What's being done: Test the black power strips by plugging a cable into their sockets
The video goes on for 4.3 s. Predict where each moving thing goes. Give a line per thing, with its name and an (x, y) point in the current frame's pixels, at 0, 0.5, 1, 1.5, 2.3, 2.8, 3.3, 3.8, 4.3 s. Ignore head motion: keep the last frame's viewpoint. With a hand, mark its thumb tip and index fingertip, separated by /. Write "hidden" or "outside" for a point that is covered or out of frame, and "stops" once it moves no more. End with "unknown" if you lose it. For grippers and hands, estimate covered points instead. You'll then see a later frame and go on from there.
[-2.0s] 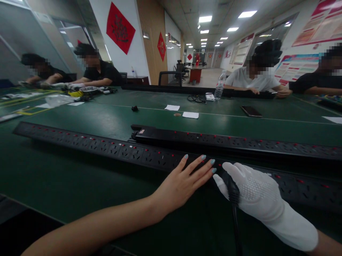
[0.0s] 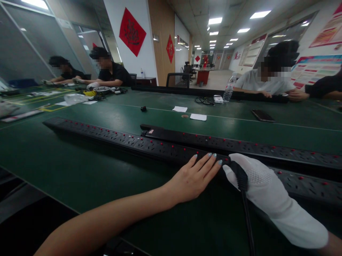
long black power strip: (179, 154) (175, 157) (175, 160) (176, 162) (176, 158) stops
black plug with cable: (240, 176) (241, 190) (271, 200) (255, 188) (244, 182) (236, 188) stops
left hand: (208, 179)/(220, 164) (206, 180)/(208, 150) (206, 188)/(205, 156) (224, 189)/(222, 156) (222, 184)/(218, 155) (218, 185)/(220, 160) (214, 187)/(221, 164) unknown
right hand: (229, 170)/(230, 157) (229, 179)/(232, 167) (250, 185)/(252, 174) (240, 178)/(241, 170) (231, 172)/(238, 163) (224, 180)/(227, 169) stops

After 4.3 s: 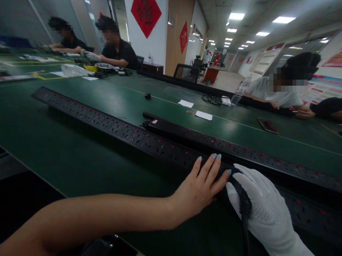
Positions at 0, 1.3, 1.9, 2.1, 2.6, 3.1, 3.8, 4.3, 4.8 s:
black plug with cable: (242, 198) (242, 197) (242, 198) (242, 198) (243, 198) (241, 197) (242, 191) (243, 199) (284, 198)
left hand: (215, 195)/(229, 171) (215, 190)/(230, 170) (215, 189)/(229, 170) (215, 189)/(229, 171) (215, 190)/(229, 170) (217, 189)/(228, 171) (218, 185)/(230, 166) (213, 187)/(230, 165) (214, 188)/(230, 163)
right hand: (230, 188)/(234, 175) (230, 188)/(234, 175) (230, 188)/(234, 175) (230, 188)/(234, 175) (230, 187)/(234, 175) (230, 186)/(234, 176) (228, 189)/(235, 169) (231, 190)/(237, 177) (266, 184)/(259, 179)

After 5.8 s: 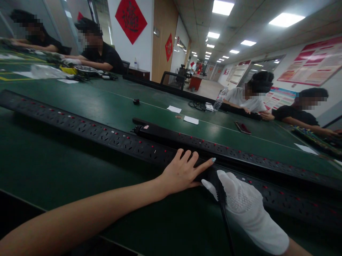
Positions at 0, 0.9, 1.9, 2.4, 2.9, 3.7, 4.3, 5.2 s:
black plug with cable: (217, 184) (211, 180) (211, 181) (210, 180) (210, 180) (211, 181) (211, 180) (211, 178)
left hand: (203, 181)/(213, 158) (197, 178)/(211, 163) (197, 177)/(211, 163) (196, 177)/(212, 164) (196, 177)/(211, 163) (196, 176)/(211, 163) (196, 177)/(211, 163) (196, 179)/(208, 160)
right hand: (211, 181)/(220, 174) (210, 177)/(213, 169) (209, 178)/(212, 169) (209, 179)/(212, 170) (210, 178)/(212, 169) (210, 178)/(213, 169) (211, 178)/(213, 169) (209, 177)/(211, 160)

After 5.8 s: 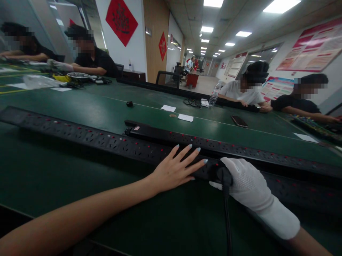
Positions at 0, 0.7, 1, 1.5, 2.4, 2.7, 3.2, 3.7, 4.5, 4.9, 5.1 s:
black plug with cable: (224, 176) (249, 168) (234, 167) (220, 166) (209, 166) (208, 166) (209, 168) (209, 168) (210, 175) stops
left hand: (193, 177)/(206, 162) (196, 175)/(208, 159) (196, 174)/(202, 153) (197, 173)/(199, 152) (198, 172)/(198, 150) (198, 170)/(198, 150) (191, 156)/(191, 144) (184, 151)/(177, 147) (180, 145)/(176, 149) stops
right hand: (218, 181)/(223, 161) (244, 160)/(236, 162) (226, 158)/(223, 158) (208, 161)/(213, 156) (202, 161)/(209, 155) (202, 162)/(208, 155) (202, 162)/(208, 158) (201, 162)/(209, 161) (202, 167)/(211, 167) stops

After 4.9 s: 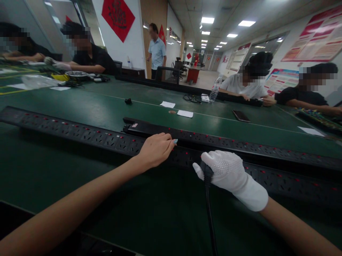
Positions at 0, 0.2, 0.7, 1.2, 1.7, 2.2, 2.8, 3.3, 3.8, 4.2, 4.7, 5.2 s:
long black power strip: (159, 151) (159, 151) (159, 151) (159, 152) (158, 151) (158, 151) (152, 148) (151, 148) (153, 145) stops
black plug with cable: (207, 171) (206, 172) (206, 172) (206, 172) (206, 171) (215, 170) (195, 148) (197, 172) (200, 151) (189, 157) (189, 158) (190, 160)
left hand: (176, 141)/(172, 145) (176, 141)/(173, 146) (176, 142)/(172, 146) (176, 143)/(171, 147) (175, 144)/(172, 146) (176, 144)/(172, 147) (177, 147)/(172, 147) (177, 147)/(171, 147) (178, 142)/(172, 143) (177, 142)/(172, 143) (178, 144)/(172, 144) (179, 152)/(184, 140)
right hand: (198, 163)/(208, 162) (198, 163)/(207, 162) (198, 164)/(206, 162) (197, 168)/(204, 160) (198, 165)/(203, 156) (203, 161)/(206, 160) (185, 147)/(190, 146) (187, 161)/(193, 156) (188, 146)/(193, 147) (183, 150)/(188, 145) (182, 156)/(188, 150) (184, 154)/(189, 150)

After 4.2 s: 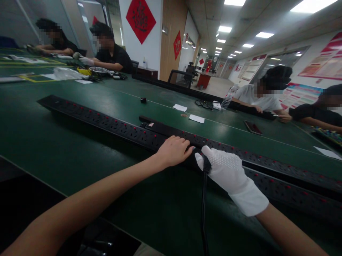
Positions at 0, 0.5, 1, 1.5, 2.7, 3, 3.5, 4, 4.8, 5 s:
long black power strip: (170, 146) (170, 147) (170, 146) (171, 147) (177, 150) stops
left hand: (194, 147)/(187, 147) (194, 149)/(187, 148) (195, 157)/(200, 146) (194, 168)/(205, 150) (192, 157)/(203, 151) stops
right hand: (201, 155)/(204, 151) (199, 161)/(203, 156) (200, 160)/(204, 156) (200, 164)/(203, 155) (202, 162)/(204, 157) (202, 162)/(204, 157) (202, 162)/(204, 156) (200, 162)/(204, 156) (197, 165)/(203, 156) (197, 165)/(203, 156)

